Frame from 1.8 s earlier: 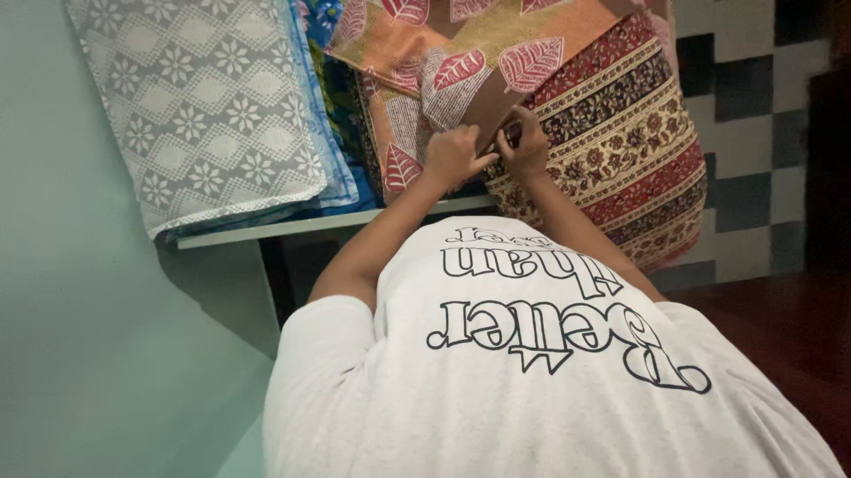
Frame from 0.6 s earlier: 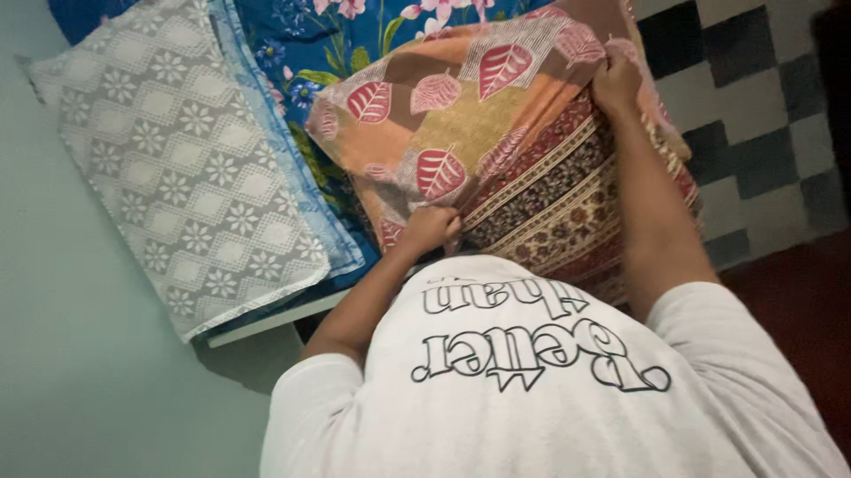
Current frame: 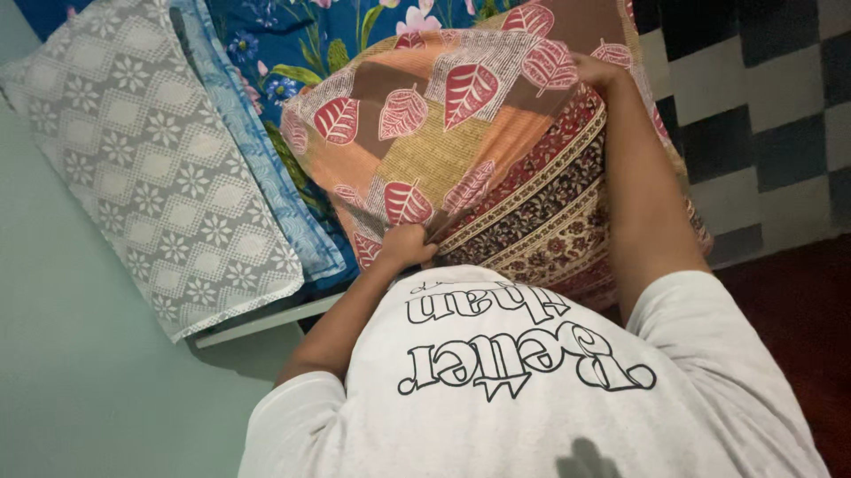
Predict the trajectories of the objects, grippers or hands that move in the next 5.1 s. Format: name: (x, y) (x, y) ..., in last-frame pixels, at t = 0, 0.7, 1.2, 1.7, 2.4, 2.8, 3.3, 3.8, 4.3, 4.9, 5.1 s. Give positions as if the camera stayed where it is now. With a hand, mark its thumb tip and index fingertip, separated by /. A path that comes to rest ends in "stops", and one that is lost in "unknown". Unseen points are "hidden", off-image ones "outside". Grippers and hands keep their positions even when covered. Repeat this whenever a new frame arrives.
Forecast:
orange leaf-print pillowcase: (432, 133) (469, 141) (438, 131) (443, 142) (416, 134) (414, 135) (423, 143) (424, 156) (450, 134) (442, 91) (415, 77)
red and cream floral-striped pillow: (552, 193) (552, 193) (552, 193) (552, 193) (552, 193) (552, 193) (552, 193) (552, 193) (547, 204) (560, 215) (493, 229)
left hand: (434, 248)/(419, 245) (422, 247)/(414, 247) (432, 253)/(424, 250) (451, 260)/(447, 257) (461, 239)/(438, 223) (459, 222)/(454, 224) (461, 251)/(449, 249) (436, 233)/(409, 219) (467, 222)/(453, 211) (453, 176)/(448, 161) (447, 173)/(435, 155)
right hand: (549, 73)/(545, 56) (677, 87)/(678, 88) (603, 86)/(618, 83) (628, 73)/(635, 72) (503, 162)/(512, 171) (497, 173)/(504, 178) (511, 167)/(516, 172) (464, 189)/(480, 173) (617, 132)/(654, 112) (638, 238)/(666, 211) (544, 242)/(565, 226)

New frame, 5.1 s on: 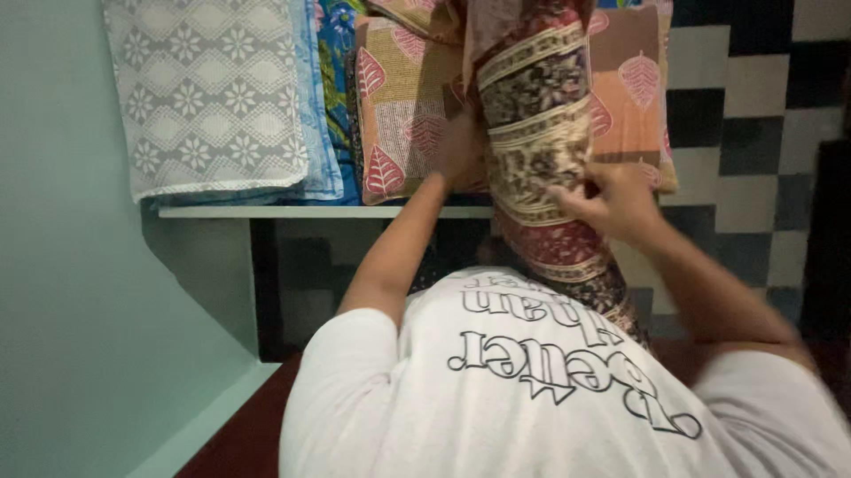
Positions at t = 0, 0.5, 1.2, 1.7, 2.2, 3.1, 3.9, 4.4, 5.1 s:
orange leaf-print pillowcase: (499, 16) outside (485, 9) (470, 55) (472, 65) (472, 53) (542, 10) (531, 36) (522, 18)
red and cream floral-striped pillow: (539, 153) (502, 162) (506, 179) (503, 214) (493, 234) (514, 237) (555, 226) (566, 249) (590, 208)
left hand: (481, 128)/(475, 107) (415, 37)/(396, 16) (484, 65)/(468, 83) (487, 139)/(467, 164) (502, 143)/(477, 157) (506, 168)/(484, 178) (588, 67)/(591, 65) (553, 167)/(517, 179) (514, 121)/(519, 70)
right hand: (561, 201)/(581, 197) (519, 4)/outside (564, 66)/(545, 67) (561, 122)/(546, 120) (556, 120)/(536, 112) (556, 149)/(534, 146) (622, 111)/(636, 82) (596, 133)/(581, 138) (592, 130)/(604, 84)

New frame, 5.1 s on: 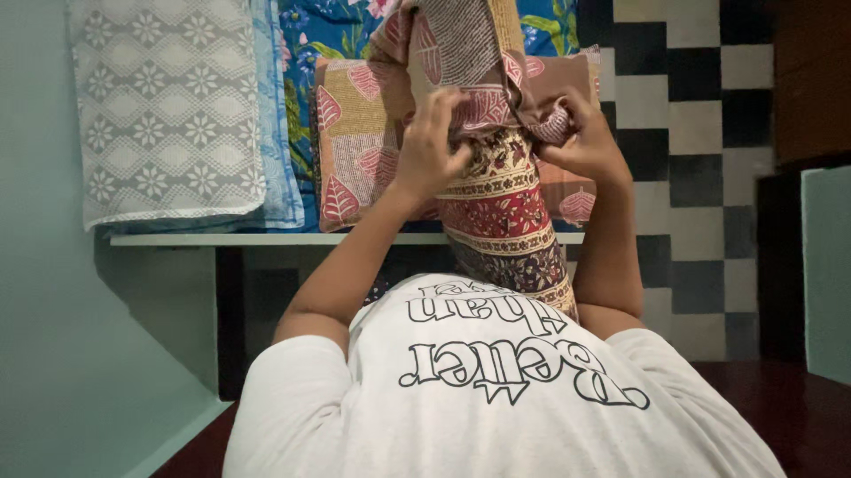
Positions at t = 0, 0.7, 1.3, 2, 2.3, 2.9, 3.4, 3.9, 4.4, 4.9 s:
orange leaf-print pillowcase: (463, 56) (448, 36) (440, 31) (434, 23) (434, 10) (439, 18) (413, 49) (393, 18) (408, 21) (432, 12)
red and cream floral-striped pillow: (492, 179) (481, 167) (465, 173) (472, 174) (469, 145) (467, 146) (473, 188) (453, 161) (469, 164) (473, 159)
left hand: (464, 141)/(461, 96) (459, 91)/(451, 100) (437, 122)/(434, 123) (448, 141)/(457, 115) (442, 81)/(430, 59) (402, 82)/(401, 68) (410, 167)/(413, 151) (427, 112)/(418, 95) (459, 126)/(453, 118) (421, 84)/(413, 68)
right hand: (534, 145)/(539, 105) (524, 105)/(511, 99) (527, 133)/(510, 123) (527, 117)/(516, 116) (524, 96)/(529, 72) (525, 96)/(510, 90) (536, 146)/(523, 137) (472, 129)/(491, 113) (485, 85)/(512, 78) (502, 106)/(497, 98)

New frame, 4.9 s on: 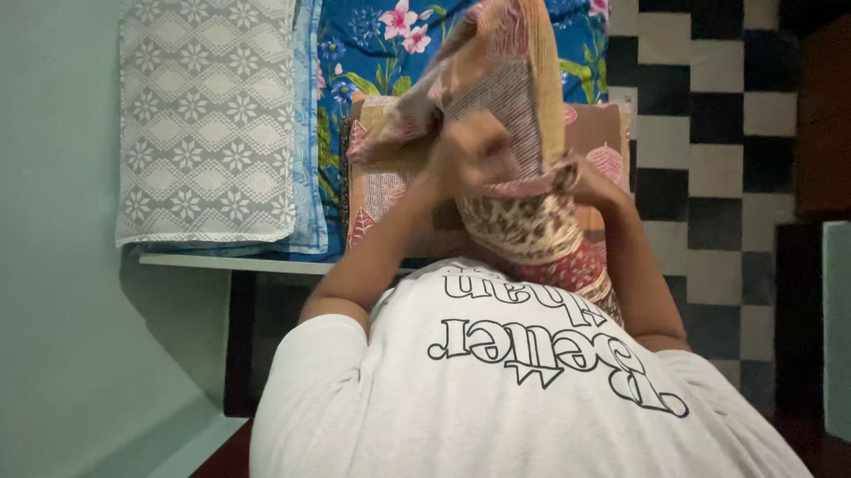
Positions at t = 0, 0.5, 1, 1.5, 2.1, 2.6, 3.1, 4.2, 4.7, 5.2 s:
orange leaf-print pillowcase: (495, 86) (483, 90) (490, 76) (491, 92) (487, 76) (490, 84) (493, 70) (475, 111) (479, 96) (481, 96)
red and cream floral-striped pillow: (521, 219) (514, 212) (505, 202) (508, 213) (510, 189) (523, 200) (527, 194) (533, 235) (522, 219) (507, 226)
left hand: (509, 157)/(498, 140) (463, 2)/outside outside (453, 46)/(453, 35) (470, 148)/(467, 135) (504, 180)/(488, 138) (508, 130)/(507, 124) (513, 215)/(518, 196) (484, 201)/(487, 178) (496, 192)/(487, 180)
right hand: (553, 173)/(548, 165) (556, 205)/(549, 170) (553, 159)/(537, 153) (551, 191)/(535, 177) (532, 173)/(545, 134) (562, 173)/(562, 121) (566, 134)/(564, 123) (565, 182)/(544, 170) (555, 177)/(538, 163) (549, 175)/(543, 179)

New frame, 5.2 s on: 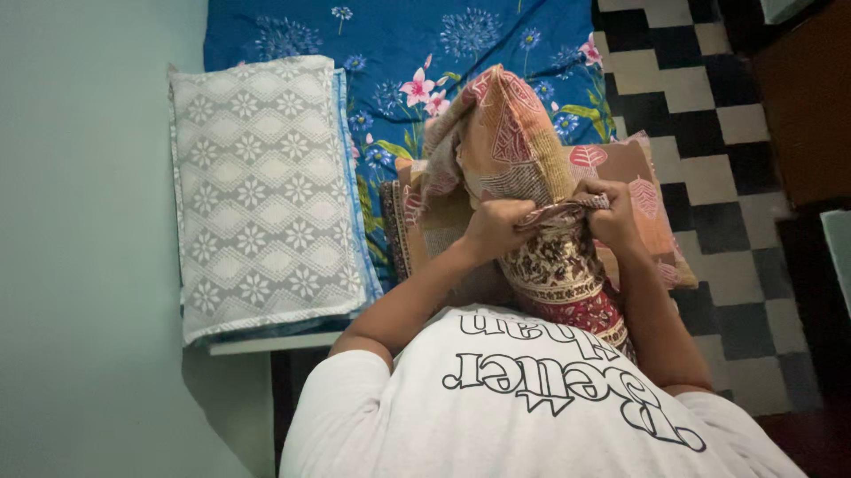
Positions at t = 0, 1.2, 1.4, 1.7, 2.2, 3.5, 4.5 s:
orange leaf-print pillowcase: (503, 143) (494, 176) (498, 181) (504, 169) (496, 157) (445, 180) (474, 144)
red and cream floral-striped pillow: (552, 259) (544, 284) (548, 293) (552, 280) (545, 256) (570, 199) (564, 206)
left hand: (534, 228)/(524, 218) (482, 247)/(486, 244) (487, 261)/(485, 258) (493, 274)/(491, 244) (490, 253)/(481, 214) (504, 242)/(501, 248) (613, 240)/(603, 221)
right hand: (582, 203)/(577, 207) (570, 229)/(570, 217) (580, 239)/(579, 218) (594, 227)/(581, 217) (575, 267)/(584, 193) (612, 173)/(622, 145) (587, 230)/(581, 235)

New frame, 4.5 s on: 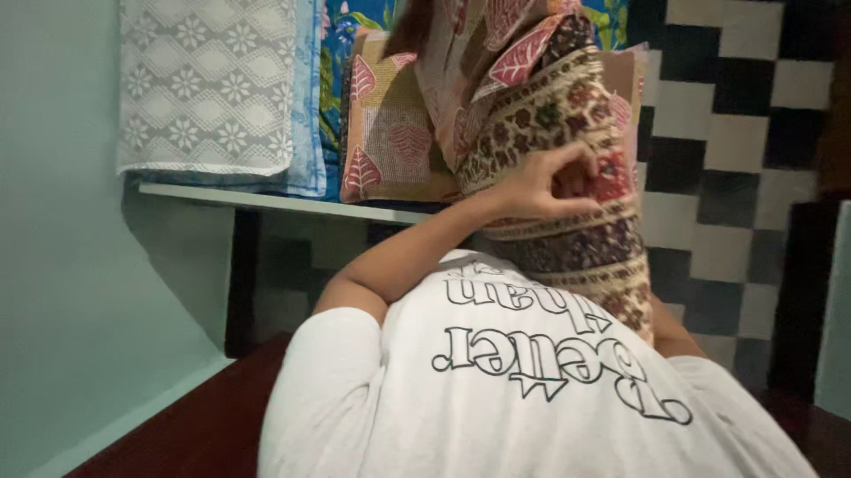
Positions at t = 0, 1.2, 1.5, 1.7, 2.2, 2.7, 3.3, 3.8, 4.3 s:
orange leaf-print pillowcase: (479, 53) (460, 24) (449, 17) (455, 26) (454, 7) (434, 11) (437, 4) (452, 4) outside
red and cream floral-striped pillow: (558, 153) (486, 184) (471, 187) (476, 173) (476, 169) (460, 171) (462, 161) (483, 154) (465, 155)
left hand: (591, 205)/(589, 180) (446, 63)/(468, 63) (509, 91)/(499, 89) (449, 133)/(435, 100) (429, 54)/(426, 16) (423, 79)/(425, 43) (418, 46)/outside (428, 12)/outside outside
right hand: (578, 186)/(571, 189) (542, 103)/(540, 104) (544, 113)/(532, 117) (520, 130)/(528, 117) (506, 53)/(511, 10) (447, 120)/(482, 21) (485, 25)/outside unknown

